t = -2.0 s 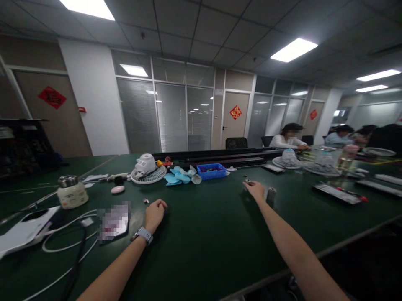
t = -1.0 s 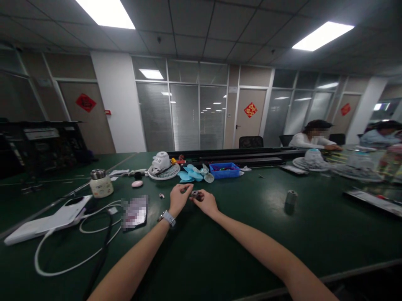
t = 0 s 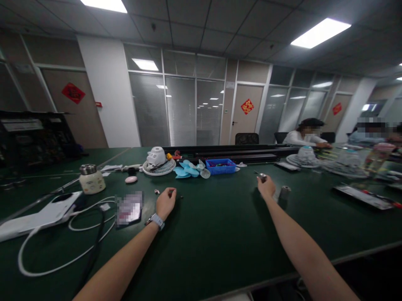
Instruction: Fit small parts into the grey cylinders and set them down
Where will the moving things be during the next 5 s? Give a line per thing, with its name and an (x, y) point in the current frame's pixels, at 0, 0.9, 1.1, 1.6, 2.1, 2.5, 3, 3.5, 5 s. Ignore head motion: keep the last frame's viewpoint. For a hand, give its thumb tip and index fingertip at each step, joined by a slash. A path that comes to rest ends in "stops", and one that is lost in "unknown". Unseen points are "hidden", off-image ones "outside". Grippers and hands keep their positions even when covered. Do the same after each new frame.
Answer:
grey metal cylinder: (263, 180) (261, 184) (261, 184) (261, 184) (261, 184) (263, 182) (203, 189) (194, 196) (261, 181)
small dark part: (182, 197) (181, 197) (200, 182) (262, 175) hidden hidden hidden hidden (180, 199)
left hand: (175, 190)/(175, 190) (173, 187)/(171, 189) (173, 187)/(171, 189) (174, 188)/(172, 189) (174, 189)/(172, 190) (174, 190)/(172, 190) (178, 190)/(177, 191) (192, 190)/(191, 189) (168, 193)/(172, 197)
right hand: (259, 177)/(264, 176) (181, 198)/(181, 197) (202, 182)/(200, 181) (263, 176)/(263, 175) (264, 176)/(264, 176) (258, 180)/(267, 178) (199, 191)/(202, 187) (189, 200)/(190, 193) (258, 179)/(267, 175)

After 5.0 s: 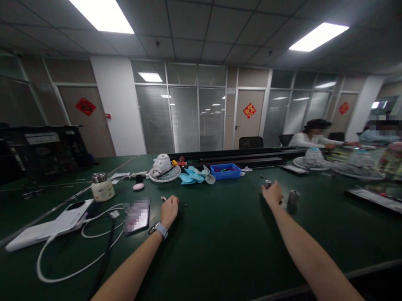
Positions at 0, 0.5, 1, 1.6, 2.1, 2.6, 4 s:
grey metal cylinder: (268, 186) (267, 188) (267, 188) (267, 188) (259, 184) (197, 198) (246, 180)
small dark part: (186, 206) (185, 205) (264, 179) (266, 180) hidden hidden (187, 205)
left hand: (174, 200)/(178, 204) (173, 199)/(177, 206) (175, 200)/(177, 207) (176, 201)/(178, 208) (177, 202)/(179, 209) (181, 200)/(183, 203) (183, 198)/(183, 197)
right hand: (264, 185)/(273, 180) (183, 207)/(185, 204) (266, 177)/(266, 177) (268, 180)/(269, 181) (253, 183)/(257, 183) (193, 203)/(195, 198) (240, 181)/(244, 178)

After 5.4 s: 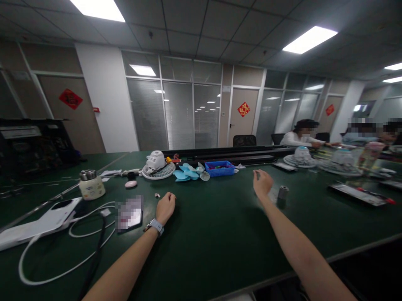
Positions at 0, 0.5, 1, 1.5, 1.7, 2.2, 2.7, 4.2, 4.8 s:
grey metal cylinder: (257, 185) (257, 185) (257, 185) (238, 180) (198, 191) (193, 198) (190, 198) (240, 180) (254, 184)
small dark part: (254, 171) hidden hidden hidden hidden hidden (183, 202) stops
left hand: (172, 195)/(175, 199) (173, 196)/(176, 199) (174, 196)/(176, 201) (175, 197)/(177, 201) (177, 195)/(180, 198) (192, 192)/(191, 192) (182, 199)/(182, 199) (175, 194)/(172, 201) (172, 196)/(171, 200)
right hand: (255, 172)/(254, 171) (262, 177)/(262, 176) (261, 178)/(262, 179) (234, 180)/(237, 179) (194, 195)/(196, 188) (188, 202)/(188, 198) (186, 203)/(188, 197) (235, 179)/(238, 178) (221, 182)/(222, 175)

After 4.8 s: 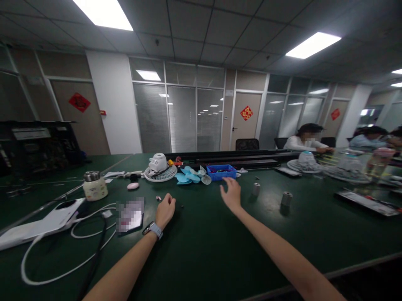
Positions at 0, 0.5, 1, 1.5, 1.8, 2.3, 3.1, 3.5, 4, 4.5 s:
grey metal cylinder: (256, 189) (256, 189) (256, 189) (256, 189) (256, 189) (257, 190) (200, 196) (193, 203) (190, 202) (251, 185)
small dark part: (182, 207) (190, 203) (254, 181) (255, 182) hidden hidden hidden hidden (182, 206) (181, 207)
left hand: (173, 199)/(172, 203) (172, 200)/(172, 203) (172, 200)/(172, 203) (173, 200)/(173, 203) (173, 200)/(173, 203) (173, 201)/(172, 204) (183, 197)/(180, 201) (191, 197)/(191, 197) (182, 205)/(181, 207) (172, 199)/(176, 198)
right hand: (222, 186)/(223, 179) (191, 202)/(191, 201) (255, 181)/(255, 180) (257, 182)/(257, 182) (257, 182)/(257, 183) (257, 183)/(257, 184) (196, 199)/(199, 193) (187, 207)/(191, 200) (185, 209)/(191, 200) (246, 183)/(251, 181)

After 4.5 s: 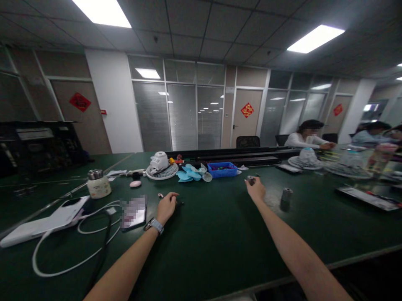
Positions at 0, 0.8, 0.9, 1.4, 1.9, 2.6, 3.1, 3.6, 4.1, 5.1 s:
grey metal cylinder: (251, 181) (259, 186) (259, 186) (259, 186) (259, 186) (243, 183) (191, 199) (189, 198) (191, 198) (254, 184)
small dark part: (183, 203) (183, 203) (182, 202) (258, 175) (259, 179) hidden hidden (184, 187) (184, 202) (182, 203)
left hand: (174, 196)/(178, 195) (172, 196)/(175, 201) (172, 196)/(175, 201) (173, 197)/(176, 201) (174, 197)/(176, 202) (174, 197)/(177, 201) (187, 196)/(188, 194) (183, 188)/(182, 188) (184, 201)/(184, 201) (173, 195)/(175, 198)
right hand: (246, 180)/(251, 178) (181, 203)/(183, 199) (180, 203)/(181, 202) (258, 175)/(258, 174) (259, 179)/(260, 179) (237, 182)/(241, 180) (187, 203)/(188, 197) (185, 204)/(188, 196) (187, 201)/(189, 195) (208, 188)/(207, 181)

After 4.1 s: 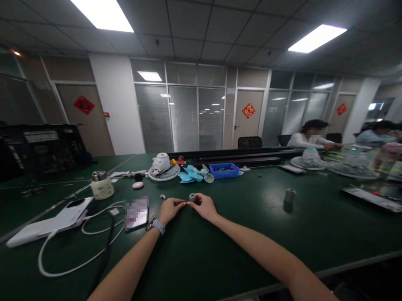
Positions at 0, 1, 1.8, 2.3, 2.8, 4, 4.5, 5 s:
grey metal cylinder: (193, 199) (257, 186) (257, 186) (257, 186) (261, 185) (191, 200) (190, 200) (243, 182)
small dark part: (187, 203) (184, 205) (256, 177) (256, 178) hidden (191, 191) (183, 204) (183, 205)
left hand: (186, 203)/(186, 203) (175, 196)/(177, 199) (177, 197)/(178, 201) (177, 197)/(179, 201) (178, 198)/(179, 201) (190, 190)/(188, 192) (184, 202)/(184, 204) (178, 196)/(180, 197)
right hand: (189, 203)/(192, 196) (211, 189)/(209, 183) (257, 178)/(257, 177) (258, 179)/(258, 179) (255, 181)/(259, 180) (187, 206)/(191, 200) (186, 206)/(190, 200) (240, 182)/(244, 180)

